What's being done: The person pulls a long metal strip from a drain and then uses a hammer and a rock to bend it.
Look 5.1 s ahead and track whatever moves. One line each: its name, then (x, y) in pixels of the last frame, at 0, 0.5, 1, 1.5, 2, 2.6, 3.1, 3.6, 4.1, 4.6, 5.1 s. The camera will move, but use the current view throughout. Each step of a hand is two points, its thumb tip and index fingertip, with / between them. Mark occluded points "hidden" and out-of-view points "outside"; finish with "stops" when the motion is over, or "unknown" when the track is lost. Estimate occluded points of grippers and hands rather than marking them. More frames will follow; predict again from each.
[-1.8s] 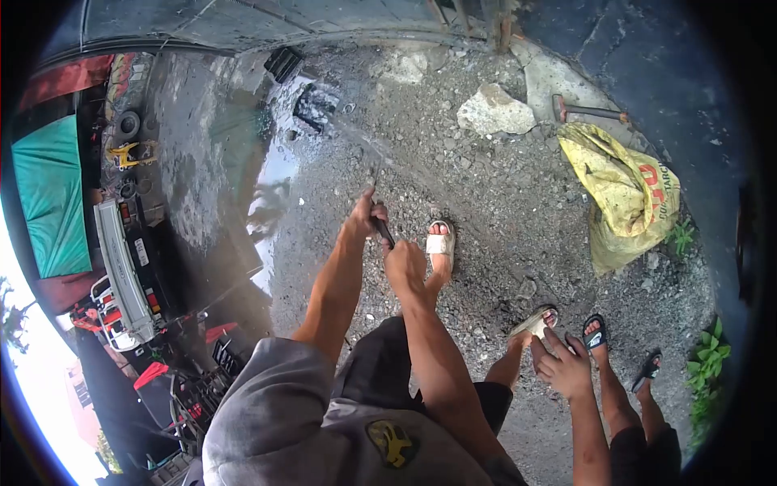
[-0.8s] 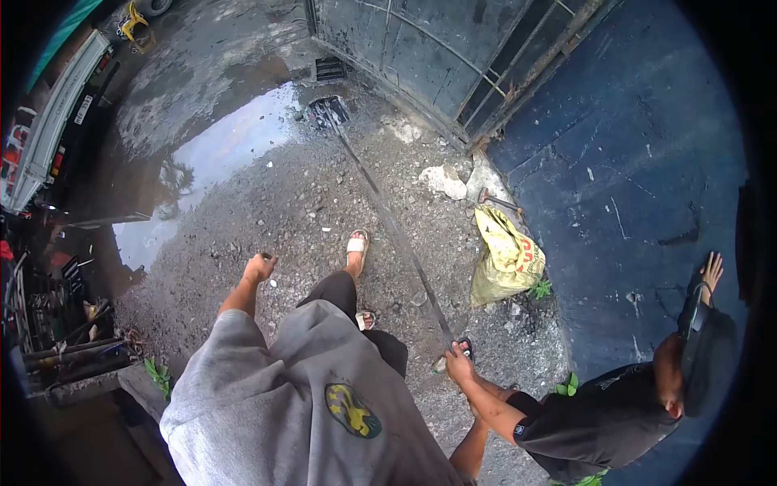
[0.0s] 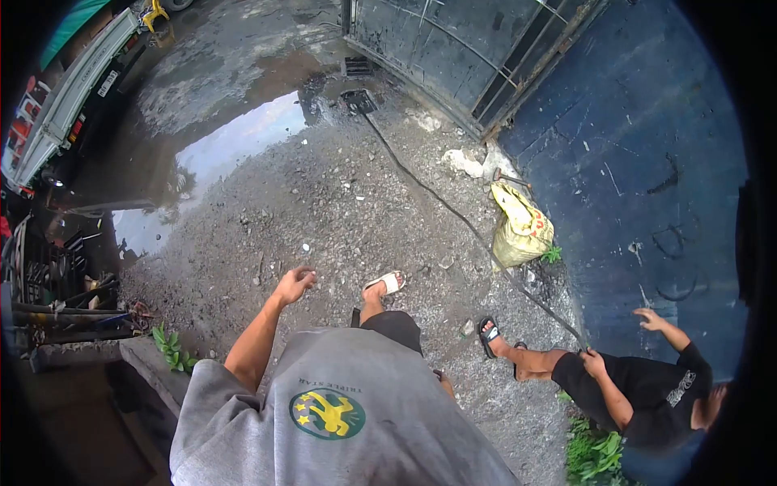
left hand: (312, 276)/(312, 273) (277, 385)/(279, 385) (306, 373)/(305, 372) (356, 445)/(351, 437) (346, 438)/(339, 430) (352, 435)/(346, 427) (340, 435)/(334, 427) (346, 434)/(340, 425) (343, 436)/(336, 428) (350, 440)/(344, 432) (348, 441)/(341, 431)
right hand: (438, 379)/(446, 376) (445, 429)/(451, 430) (436, 442)/(441, 435) (436, 475)/(441, 470) (440, 466)/(440, 462) (422, 466)/(423, 462) (426, 471)/(429, 468) (424, 470)/(426, 467) (424, 475)/(426, 472) (424, 474)/(426, 471) (420, 471)/(420, 467)

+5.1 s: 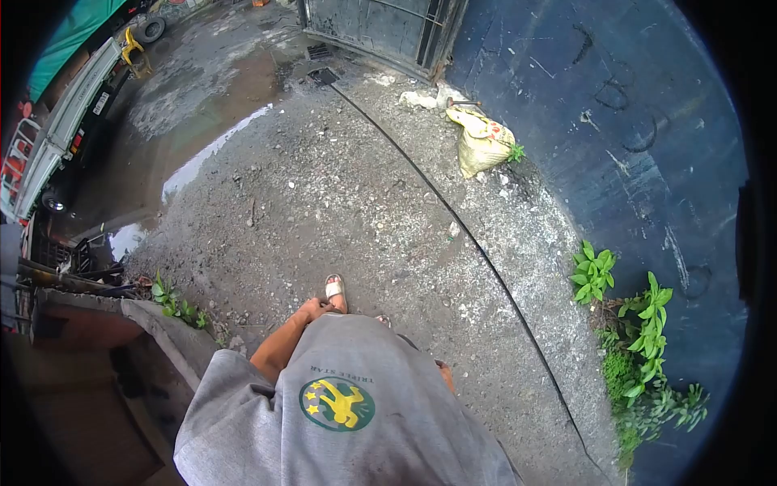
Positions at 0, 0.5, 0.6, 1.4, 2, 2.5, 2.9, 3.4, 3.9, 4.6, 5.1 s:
left hand: (334, 306)/(328, 304) (328, 310)/(321, 309) (325, 309)/(319, 308) (283, 312)/(283, 314) (187, 316)/(211, 311) (234, 441)/(240, 431) outside (303, 476)/(297, 473) (247, 448)/(245, 449) (213, 450)/(227, 458) (181, 458)/(199, 469)
right hand: (430, 359)/(431, 360) (425, 364)/(428, 365) (425, 364)/(428, 365) (321, 410)/(327, 410) (287, 429)/(291, 425) outside (304, 456)/(299, 459) (271, 461)/(256, 469) (297, 448)/(291, 463) (277, 463)/(267, 472) (272, 453)/(279, 453)

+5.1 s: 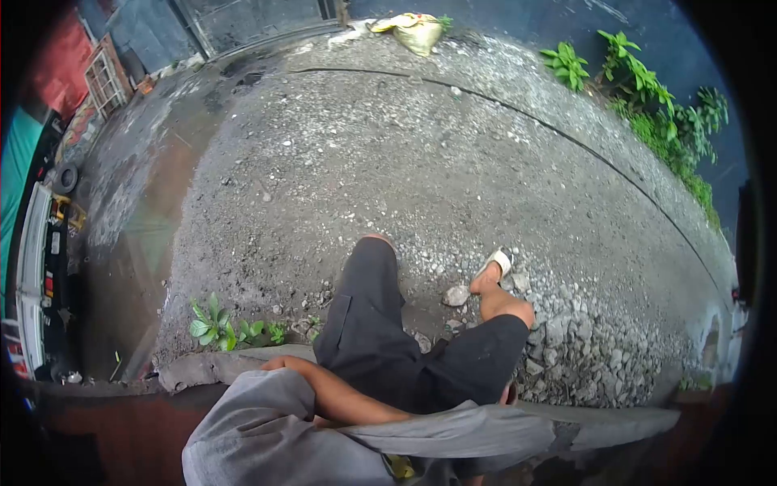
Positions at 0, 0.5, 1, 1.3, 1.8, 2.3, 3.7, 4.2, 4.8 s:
left hand: (510, 474)/(559, 445) outside outside (454, 446)/(487, 464) (386, 324)/(381, 324) (393, 314)/(393, 308) (417, 10)/(419, 18) outside outside
right hand: (503, 396)/(508, 391) (480, 378)/(511, 372) (481, 372)/(511, 365) (485, 368)/(513, 363) (489, 358)/(519, 353) (489, 326)/(503, 298) (535, 50)/(538, 59) outside outside

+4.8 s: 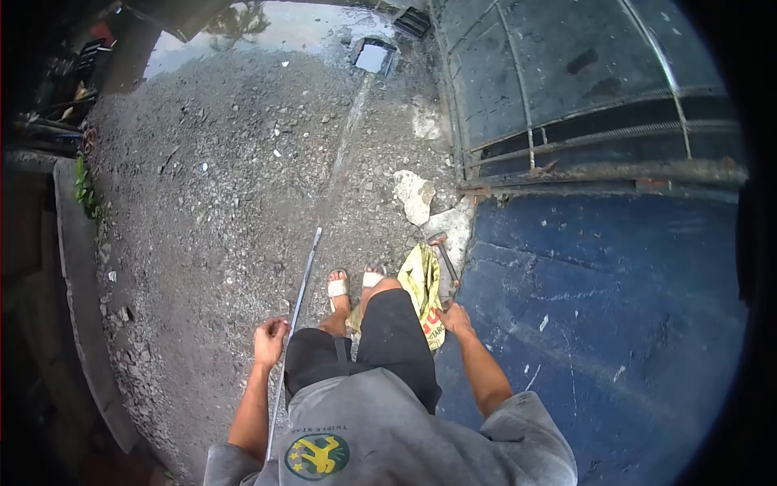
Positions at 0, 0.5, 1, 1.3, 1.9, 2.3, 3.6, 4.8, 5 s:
long dark metal strip: (295, 313) (298, 303) (298, 287) (289, 294) (290, 325) (290, 327) (298, 321) (339, 222) (347, 208)
left hand: (284, 323)/(286, 323) (312, 266)/(304, 266) (304, 275)/(300, 276) (297, 278)/(292, 278) (305, 277)/(300, 276) (306, 281)/(302, 279) (321, 272)/(319, 270) (338, 221)/(334, 224) (345, 206)/(341, 209)
right hand: (436, 312)/(443, 305) (445, 255)/(457, 247) (440, 260)/(449, 252) (439, 261)/(448, 255) (400, 264)/(404, 267) (367, 229)/(367, 228) (330, 235)/(332, 229) (351, 185)/(351, 178) (376, 171)/(376, 153)

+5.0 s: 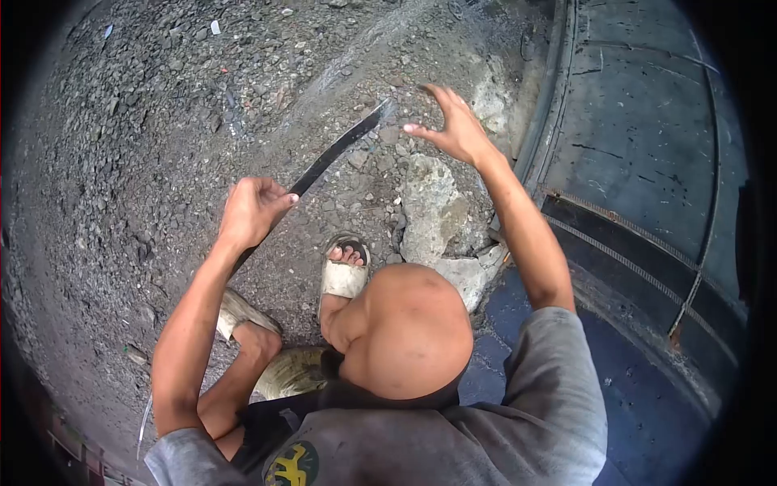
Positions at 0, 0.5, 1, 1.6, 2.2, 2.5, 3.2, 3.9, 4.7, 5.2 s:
long dark metal strip: (297, 191) (283, 182) (296, 201) (282, 231) (283, 228) (297, 193) (280, 189) (252, 237) stops
flat whitish rock: (430, 209) (425, 210) (388, 200) (391, 202) (391, 172) (377, 142) (362, 138) stops
small sledge hammer: hidden hidden hidden (444, 305) (444, 305) (444, 305) (431, 249) (409, 172) (385, 154) (394, 153)
left hand: (292, 200)/(280, 201) (281, 188)/(271, 190) (294, 208)/(284, 205) (301, 215)/(292, 213) (299, 211)/(290, 212) (294, 200)/(286, 198) (290, 183)/(285, 185) (326, 160)/(315, 160) (311, 167)/(301, 167) (318, 173)/(306, 174)
right hand: (406, 144)/(423, 105) (414, 202)/(448, 165) (401, 207)/(426, 187) (398, 274)/(432, 250) (356, 202)/(393, 180) (344, 213)/(381, 185) (387, 357)/(386, 328) (404, 181)/(397, 185) (391, 149)/(385, 172) (393, 149)/(387, 175)

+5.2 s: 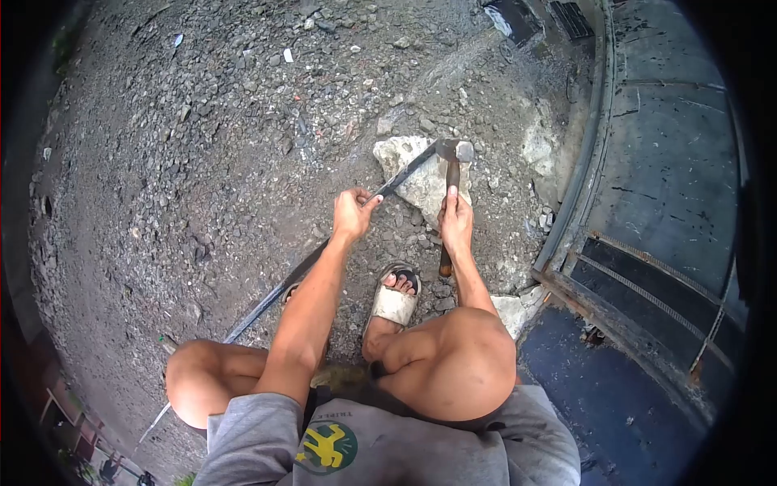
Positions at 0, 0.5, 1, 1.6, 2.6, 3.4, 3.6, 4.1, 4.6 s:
long dark metal strip: (316, 255) (315, 251) (302, 265) (290, 274) (300, 283) (291, 290) (291, 283) (302, 264) (304, 274)
small sledge hammer: (452, 192) (460, 189) (462, 198) (448, 235) (444, 214) (441, 213) (456, 213) (435, 194) (442, 190)
left hand: (382, 204)/(370, 204) (380, 197)/(365, 199) (372, 199)/(361, 203) (365, 204)/(356, 224) (359, 227)/(351, 244) (358, 225)/(345, 244) (357, 218)/(344, 238) (368, 199)/(353, 220) (366, 206)/(349, 225)
right hand: (452, 188)/(444, 211) (460, 185)/(449, 209) (465, 194)/(452, 217) (449, 232)/(440, 252) (443, 215)/(438, 234) (438, 214)/(436, 231) (454, 212)/(446, 233) (437, 191)/(433, 214) (442, 187)/(435, 210)

